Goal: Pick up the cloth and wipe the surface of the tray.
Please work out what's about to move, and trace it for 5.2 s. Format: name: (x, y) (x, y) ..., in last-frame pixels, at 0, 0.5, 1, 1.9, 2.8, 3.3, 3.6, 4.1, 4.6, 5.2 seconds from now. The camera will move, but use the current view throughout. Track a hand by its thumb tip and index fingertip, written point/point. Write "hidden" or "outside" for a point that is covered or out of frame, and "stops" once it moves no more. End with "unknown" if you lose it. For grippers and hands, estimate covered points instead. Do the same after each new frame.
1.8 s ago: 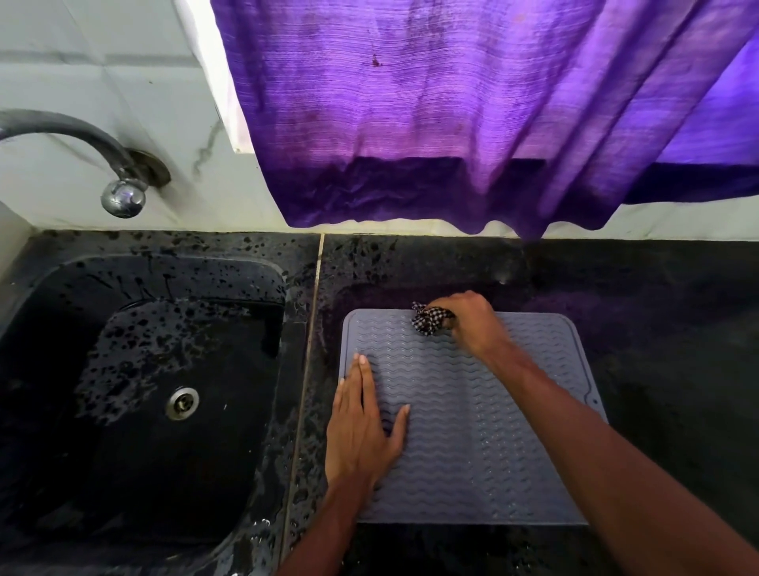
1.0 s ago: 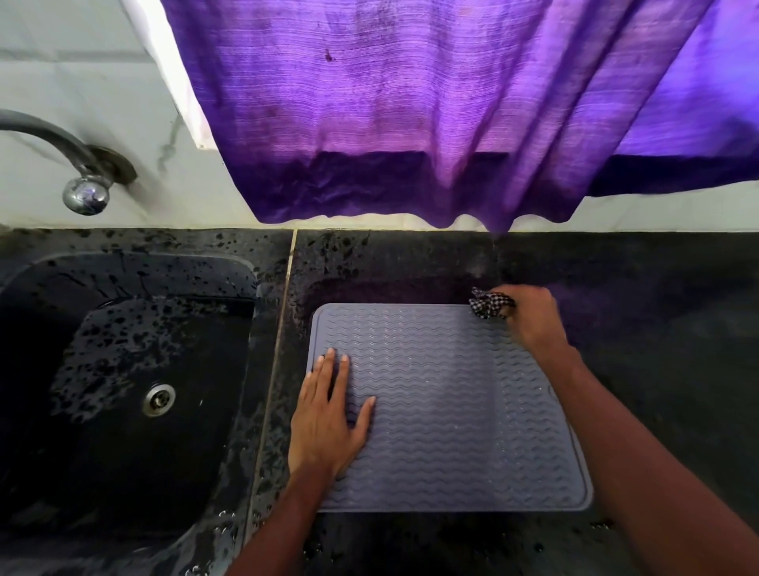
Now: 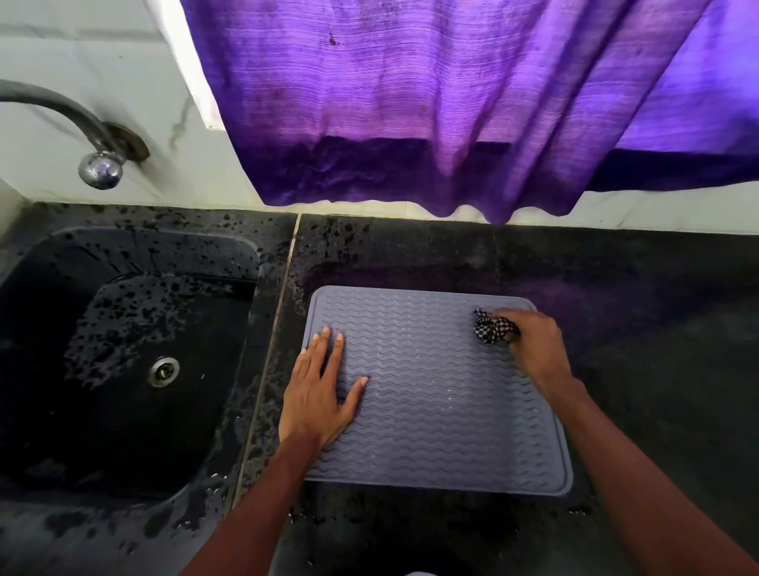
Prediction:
black-and-white checkered cloth: (495, 328) (465, 319) (427, 328) (336, 325) (344, 352) (393, 349) (413, 346) (438, 348) (480, 343) (510, 340)
left hand: (362, 377)/(334, 336) (362, 376)/(334, 336) (362, 375)/(332, 336) (326, 364)/(313, 338) (330, 378)/(308, 346) (330, 384)/(328, 343) (335, 379)/(333, 345) stops
right hand: (516, 340)/(490, 314) (486, 334)/(463, 312) (445, 343)/(421, 316) (356, 327)/(334, 315) (368, 365)/(344, 333) (411, 373)/(389, 333) (434, 374)/(412, 334) (461, 367)/(435, 334) (500, 357)/(476, 329) (534, 361)/(508, 326)

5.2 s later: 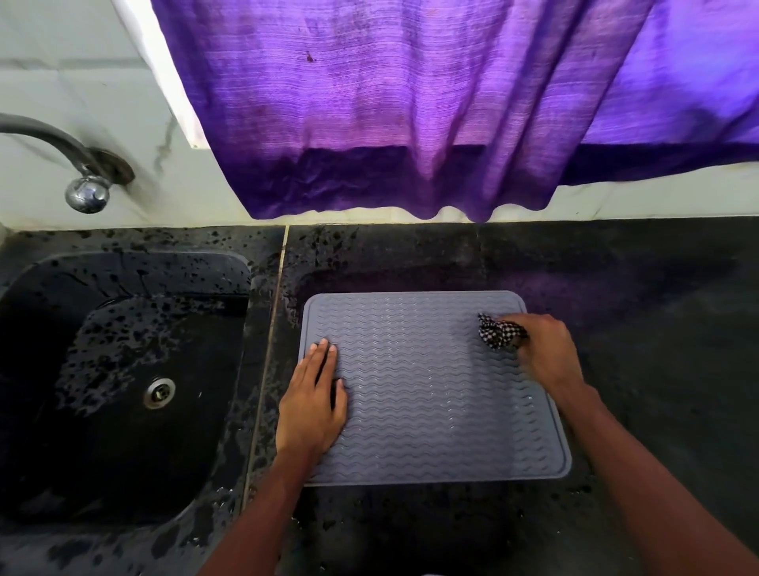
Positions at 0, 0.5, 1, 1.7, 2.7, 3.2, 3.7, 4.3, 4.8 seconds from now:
black-and-white checkered cloth: (500, 333) (502, 353) (497, 360) (468, 360) (395, 356) (359, 364) (328, 362) (316, 369) (347, 363)
left hand: (338, 380)/(330, 350) (338, 381)/(330, 350) (338, 382)/(329, 350) (345, 380)/(329, 350) (327, 394)/(325, 358) (328, 368)/(332, 346) (302, 386)/(302, 363) (293, 393)/(303, 357) (312, 379)/(309, 348)
right hand: (525, 351)/(497, 319) (525, 372)/(498, 340) (519, 376)/(494, 348) (487, 373)/(461, 350) (420, 373)/(390, 348) (372, 379)/(352, 354) (342, 371)/(325, 357) (336, 367)/(318, 359) (361, 369)/(342, 352)

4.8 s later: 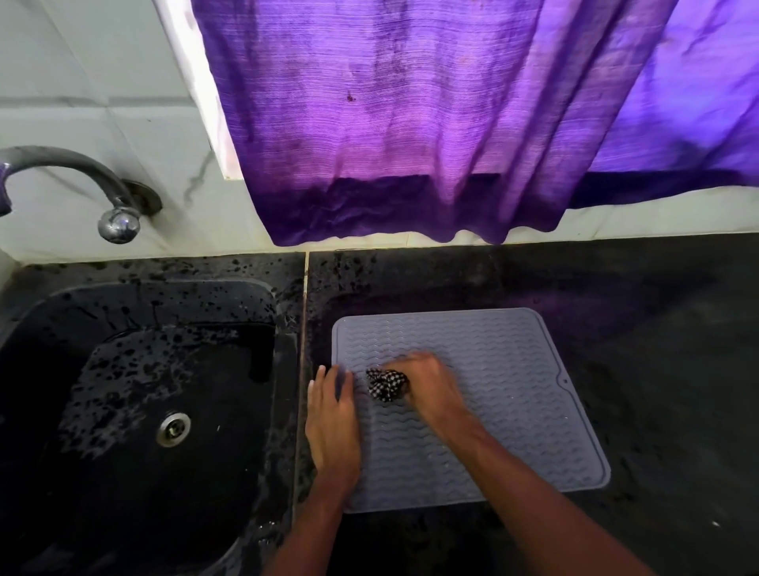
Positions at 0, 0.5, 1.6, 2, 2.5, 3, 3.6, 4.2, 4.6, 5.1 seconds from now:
black-and-white checkered cloth: (385, 384) (460, 375) (506, 371) (538, 367) (536, 370) (474, 376) (533, 379) (512, 383) (481, 392) (456, 390)
left hand: (347, 402)/(342, 372) (343, 422)/(344, 381) (376, 396)/(357, 372) (376, 397)/(365, 376) (375, 401)/(366, 374) (376, 402)/(366, 375) (377, 398)/(369, 375) (378, 401)/(364, 382) stops
right hand: (401, 389)/(380, 373) (483, 384)/(454, 361) (523, 382)/(499, 360) (562, 376)/(531, 357) (562, 381)/(531, 362) (490, 383)/(467, 368) (553, 394)/(522, 366) (534, 399)/(505, 372) (500, 413)/(476, 381) (473, 404)/(452, 373)

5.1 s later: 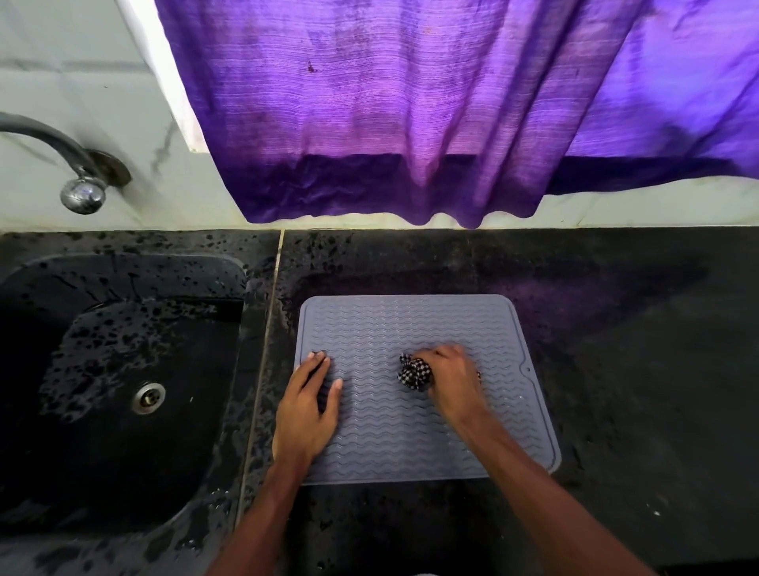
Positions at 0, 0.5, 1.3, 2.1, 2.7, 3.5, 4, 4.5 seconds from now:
black-and-white checkered cloth: (415, 373) (397, 373) (327, 378) (409, 371) (442, 366) (514, 367) (480, 369) (501, 381)
left hand: (338, 381)/(326, 360) (335, 379)/(327, 360) (308, 395)/(308, 347) (345, 381)/(301, 339) (350, 386)/(333, 365) stops
right hand: (430, 387)/(412, 356) (416, 383)/(396, 352) (342, 390)/(324, 360) (427, 385)/(406, 362) (457, 376)/(435, 359) (531, 375)/(505, 355) (499, 378)/(474, 365) (520, 389)/(496, 370)

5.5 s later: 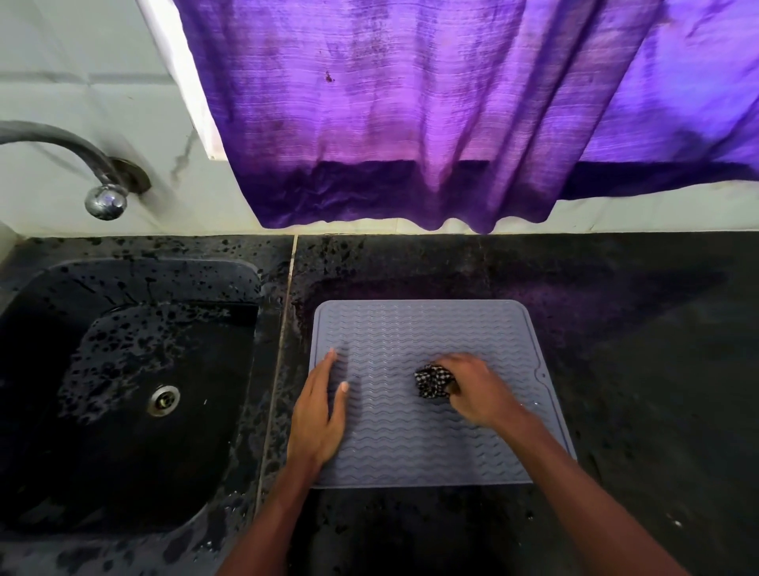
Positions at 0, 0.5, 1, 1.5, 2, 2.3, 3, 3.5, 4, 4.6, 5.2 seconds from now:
black-and-white checkered cloth: (434, 381) (388, 384) (367, 386) (333, 395) (409, 395) (434, 390) (481, 391) (482, 380) (499, 384) (520, 352) (532, 381)
left hand: (342, 381)/(332, 352) (323, 404)/(321, 345) (315, 396)/(307, 334) (319, 386)/(307, 335) (334, 372)/(326, 339) (345, 380)/(341, 358) (358, 388)/(350, 369) (360, 388)/(351, 369) (360, 389)/(351, 369) (365, 390)/(352, 368) (366, 392)/(353, 368)
right hand: (456, 386)/(431, 367) (409, 388)/(387, 375) (386, 391)/(364, 368) (347, 402)/(327, 372) (425, 401)/(405, 379) (453, 392)/(433, 379) (500, 400)/(479, 376) (501, 399)/(473, 367) (518, 394)/(491, 371) (520, 357)/(507, 327) (544, 392)/(519, 367)

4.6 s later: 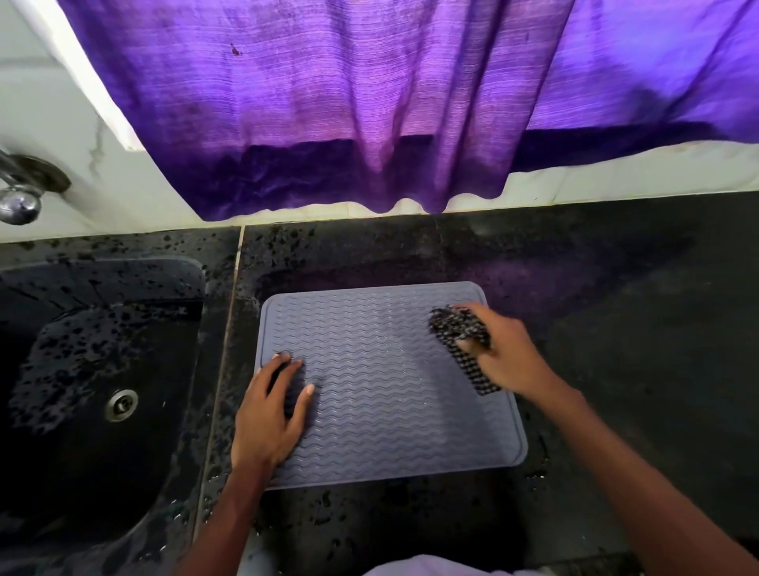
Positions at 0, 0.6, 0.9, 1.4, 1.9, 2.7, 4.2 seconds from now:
black-and-white checkered cloth: (463, 340) (482, 367) (538, 354) (476, 374) (515, 360) (536, 398) (507, 408)
right hand: (463, 344)/(450, 314) (493, 377)/(469, 353) (563, 366)/(535, 346) (491, 384)/(464, 353) (545, 375)/(504, 348) (562, 404)/(510, 382) (521, 424)/(494, 391)

